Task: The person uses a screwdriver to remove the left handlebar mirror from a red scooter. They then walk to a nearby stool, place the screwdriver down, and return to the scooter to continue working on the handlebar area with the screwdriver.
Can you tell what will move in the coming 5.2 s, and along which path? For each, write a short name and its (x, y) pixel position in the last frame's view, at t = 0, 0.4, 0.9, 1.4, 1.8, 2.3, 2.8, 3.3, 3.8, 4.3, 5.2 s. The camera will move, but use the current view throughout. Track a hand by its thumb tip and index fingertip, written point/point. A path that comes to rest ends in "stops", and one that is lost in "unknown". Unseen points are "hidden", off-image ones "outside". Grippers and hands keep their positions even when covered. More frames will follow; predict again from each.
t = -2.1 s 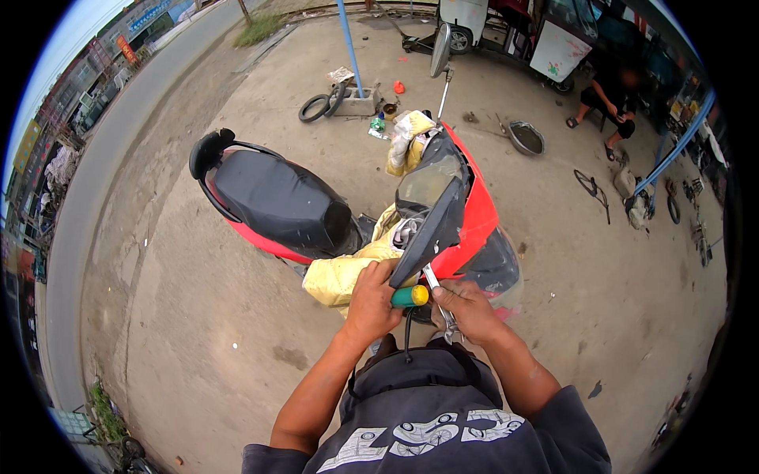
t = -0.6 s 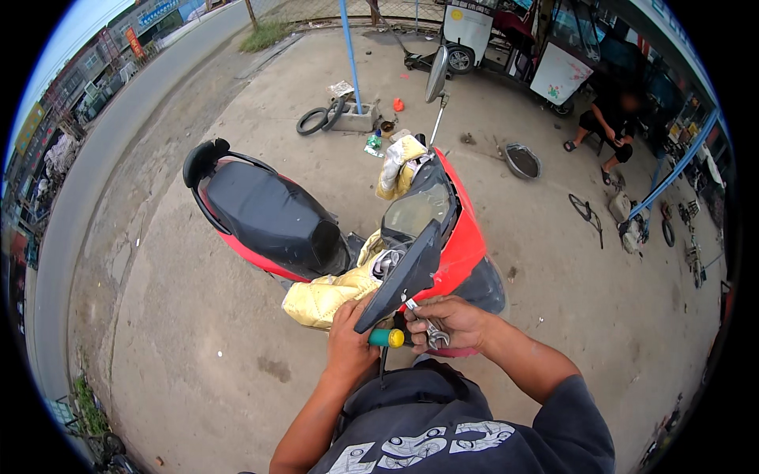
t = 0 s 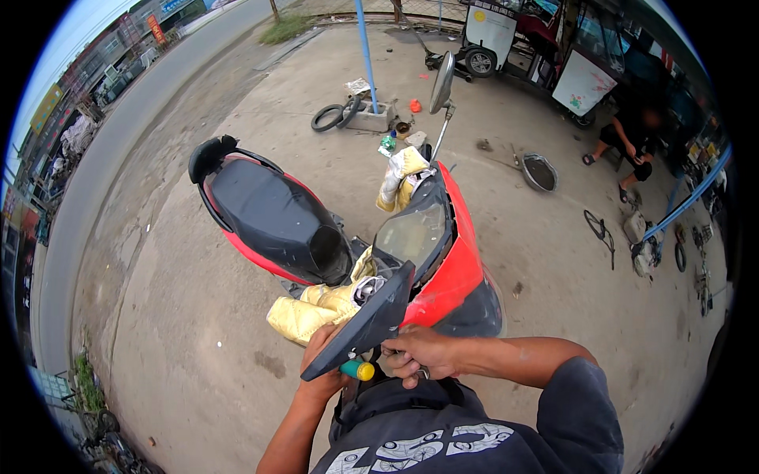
black angular rear-view mirror: (362, 322) (405, 321) (412, 313) (412, 313) (411, 310) (412, 236) (341, 228) (310, 265) (356, 300) (413, 305) (391, 217)
green and yellow screwdriver: (357, 370) (349, 367) (351, 363) (298, 362) (285, 353) (322, 351) (316, 350) (317, 349) (321, 347) stops
silver wrenches: (417, 370) (404, 354) (389, 335) (320, 340) (291, 335) hidden hidden hidden hidden hidden hidden
left hand: (356, 359)/(355, 329) (352, 349)/(351, 330) (359, 348)/(353, 326) (327, 339)/(331, 335) (300, 349)/(297, 346) (319, 355)/(317, 342) (320, 352)/(313, 343) stops
right hand: (383, 336)/(398, 350) (413, 313)/(419, 322) (420, 337)/(420, 347) (342, 357)/(345, 369) (389, 299)/(391, 291) (384, 238)/(387, 252) (341, 261)/(361, 250) (331, 284)/(337, 265) (367, 291)/(368, 278) (401, 280)/(395, 284) (371, 235)/(376, 239)

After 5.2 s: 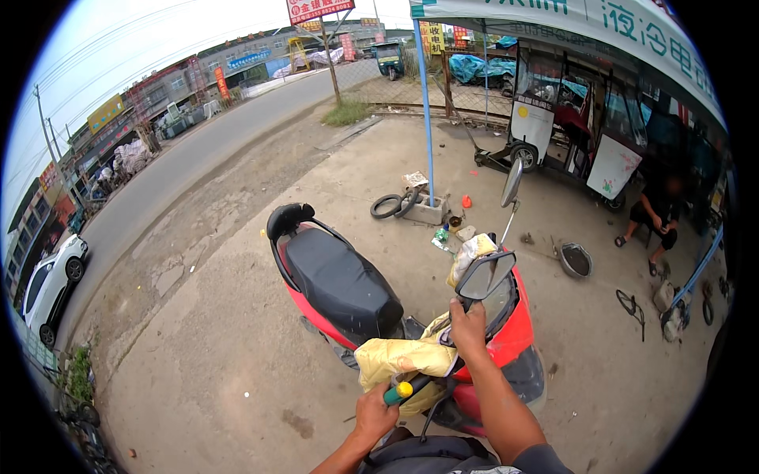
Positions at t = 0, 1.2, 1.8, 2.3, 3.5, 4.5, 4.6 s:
black angular rear-view mirror: (485, 275) (436, 314) (477, 338) (508, 325) (453, 275) (455, 332) (456, 331)
right hand: (454, 298)/(456, 302) (426, 334)/(432, 323) (463, 342)/(461, 341) (478, 330)/(472, 333) (436, 305)/(441, 314) (450, 339)/(456, 329) (451, 339)/(458, 329)

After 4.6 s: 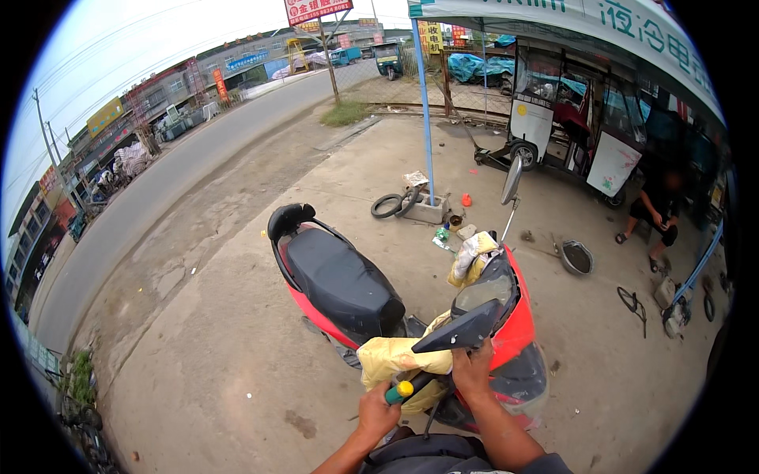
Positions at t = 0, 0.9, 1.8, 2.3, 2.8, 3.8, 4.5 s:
black angular rear-view mirror: (459, 328) (519, 296) (455, 272) (444, 280) (453, 320) (519, 308) (472, 270)
right hand: (454, 336)/(460, 326) (481, 305)/(477, 312) (435, 311)/(442, 313) (428, 319)/(438, 310) (439, 339)/(446, 322) (485, 319)/(478, 318) (444, 305)/(455, 304)

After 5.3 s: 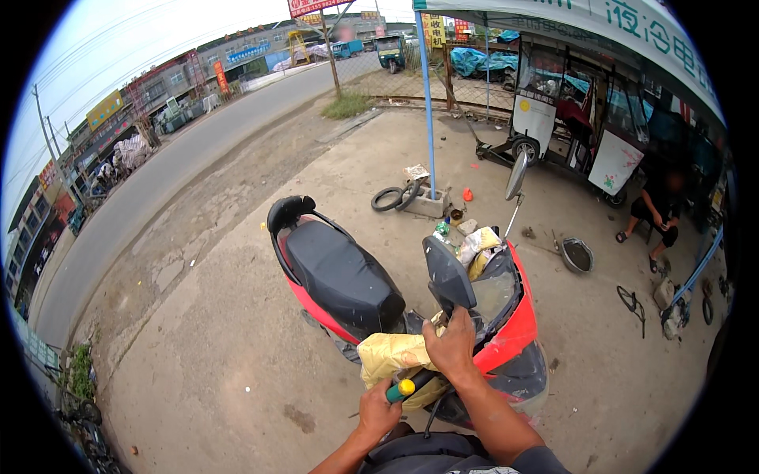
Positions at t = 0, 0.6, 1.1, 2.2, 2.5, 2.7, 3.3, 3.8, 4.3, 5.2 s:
black angular rear-view mirror: (448, 274) (456, 323) (499, 333) (462, 266) (460, 266) (448, 272) (442, 311) (483, 336) (530, 300) (421, 305)
green and yellow screwdriver: (401, 390) (400, 390) (399, 389) (399, 390) (398, 390) (398, 391) (397, 394) (396, 394) (396, 395) (358, 394)
left hand: (400, 393)/(394, 389) (401, 394)/(395, 389) (399, 392)/(393, 388) (402, 392)/(393, 389) (401, 393)/(394, 388) (400, 392)/(394, 387) (399, 393)/(393, 389) (398, 395)/(394, 389) (398, 396)/(394, 390) (384, 393)/(378, 394)
right hand: (430, 318)/(445, 315) (442, 335)/(447, 325) (466, 331)/(469, 331) (438, 307)/(443, 310) (435, 309)/(450, 306) (428, 313)/(437, 303) (437, 329)/(441, 319) (464, 340)/(466, 336) (494, 307)/(485, 314) (405, 333)/(396, 350)

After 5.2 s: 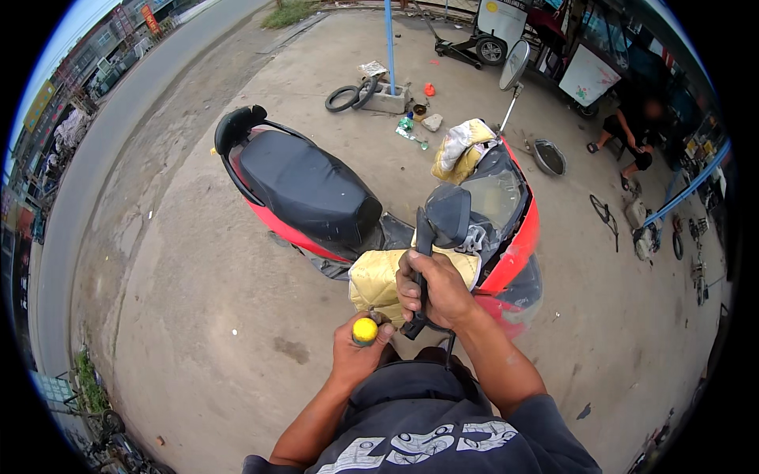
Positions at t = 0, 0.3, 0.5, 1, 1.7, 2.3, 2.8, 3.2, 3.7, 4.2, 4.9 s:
black angular rear-view mirror: (445, 217) (392, 232) (376, 231) (334, 237) (292, 197) (272, 149) stops
green and yellow screwdriver: (364, 332) (351, 342) (336, 343) (293, 335) (209, 332) (209, 325) (212, 315) (212, 296) (248, 316) (367, 357) (509, 360)
silver wrenches: hidden hidden hidden hidden (228, 353) hidden hidden hidden hidden (324, 343) hidden
yellow quilted handlebar cover: (385, 276) (385, 276) (385, 276) (385, 276) (385, 276) (385, 276) (385, 276) (385, 276) (385, 276) (385, 276) (421, 259)
left hand: (395, 326)/(386, 327) (380, 337)/(368, 338) (367, 337)/(361, 340) (317, 331)/(325, 333) (224, 326)/(227, 330) (221, 313)/(226, 322) (224, 304)/(228, 311) (228, 292)/(228, 294) (267, 324)/(266, 317) (343, 371)/(336, 339) (460, 284)/(453, 248)
right hand: (412, 250)/(404, 273) (367, 265)/(365, 285) (345, 280)/(350, 294) (312, 293)/(315, 289) (309, 226)/(315, 232) (284, 170)/(293, 169) (286, 176)/(295, 168) (274, 240)/(277, 237) (245, 329)/(254, 313) (355, 362)/(364, 351) (521, 356)/(509, 349)

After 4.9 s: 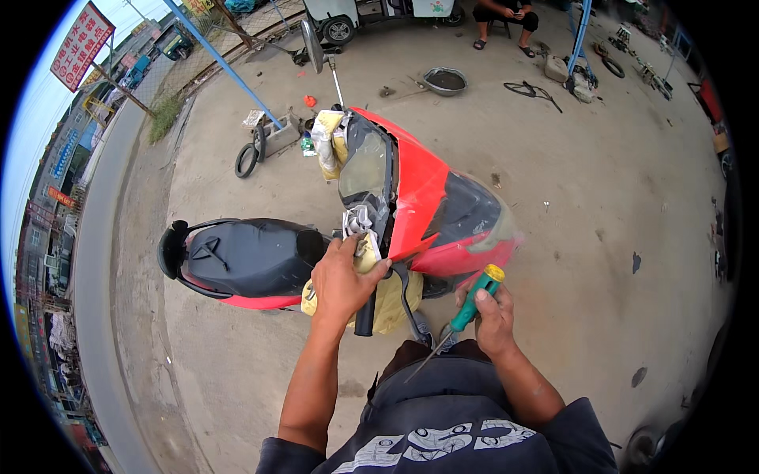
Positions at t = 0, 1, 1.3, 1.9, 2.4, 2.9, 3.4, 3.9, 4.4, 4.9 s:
green and yellow screwdriver: (474, 301) (478, 203) (493, 200) (489, 186) (489, 176) (460, 179) (417, 155) (420, 159) (429, 161) (427, 170)
yellow quilted handlebar cover: (356, 258) (328, 292) (318, 292) (323, 261) stops
left hand: (385, 263)/(358, 238) (291, 260)/(296, 264) (282, 265)/(283, 271) (383, 262)/(367, 248) (375, 264)/(369, 256) (371, 260)/(364, 256) (372, 259)/(360, 254) (371, 249)/(354, 238) stops
right hand: (480, 292)/(470, 290) (486, 180)/(473, 194) (498, 176)/(486, 190) (495, 164)/(483, 179) (496, 162)/(489, 168) (454, 184)/(448, 175) (403, 172)/(410, 166) (405, 177)/(408, 167) (413, 184)/(413, 168) (416, 190)/(409, 177)

